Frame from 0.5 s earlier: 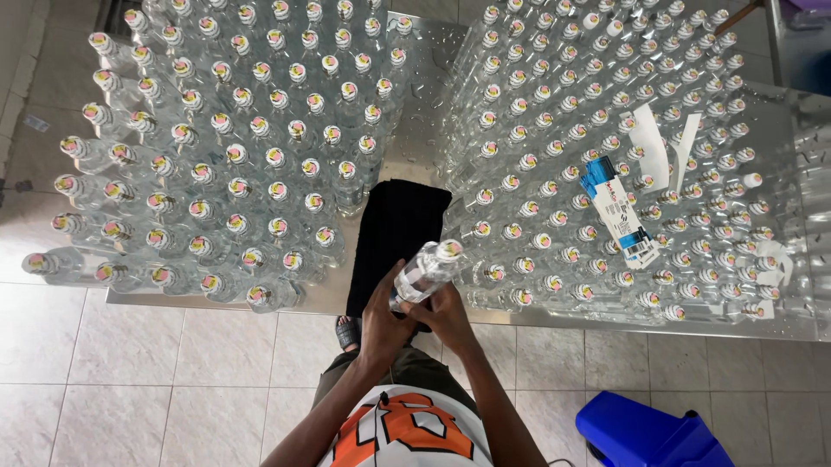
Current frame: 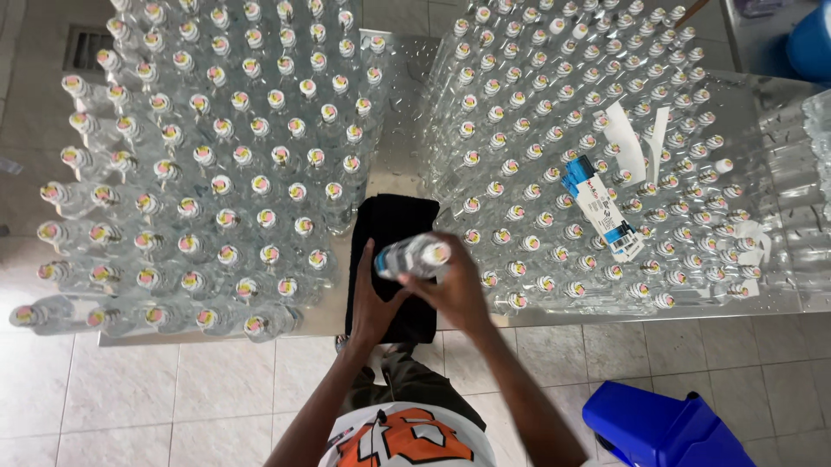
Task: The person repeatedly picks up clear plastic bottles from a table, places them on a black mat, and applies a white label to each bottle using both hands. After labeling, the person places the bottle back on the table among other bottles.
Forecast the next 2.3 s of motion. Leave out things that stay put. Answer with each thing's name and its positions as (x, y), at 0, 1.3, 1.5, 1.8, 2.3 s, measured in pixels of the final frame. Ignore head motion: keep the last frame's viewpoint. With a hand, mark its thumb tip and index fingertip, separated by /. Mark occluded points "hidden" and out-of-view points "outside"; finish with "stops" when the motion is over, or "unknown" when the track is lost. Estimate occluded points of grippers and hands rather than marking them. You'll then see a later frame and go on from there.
clear plastic bottle with label: (412, 257) (376, 34) stops
clear plastic bottle: (449, 47) (449, 47) (449, 47) (443, 58) (425, 72)
left hand: (409, 284)/(371, 242) (407, 246)/(399, 222) (407, 244)/(399, 221) (407, 241)/(399, 219) (403, 229)/(391, 206)
right hand: (398, 280)/(425, 235) (385, 55)/(369, 37) (447, 13)/(444, 9) (449, 30)/(450, 33) (432, 41)/(444, 53)

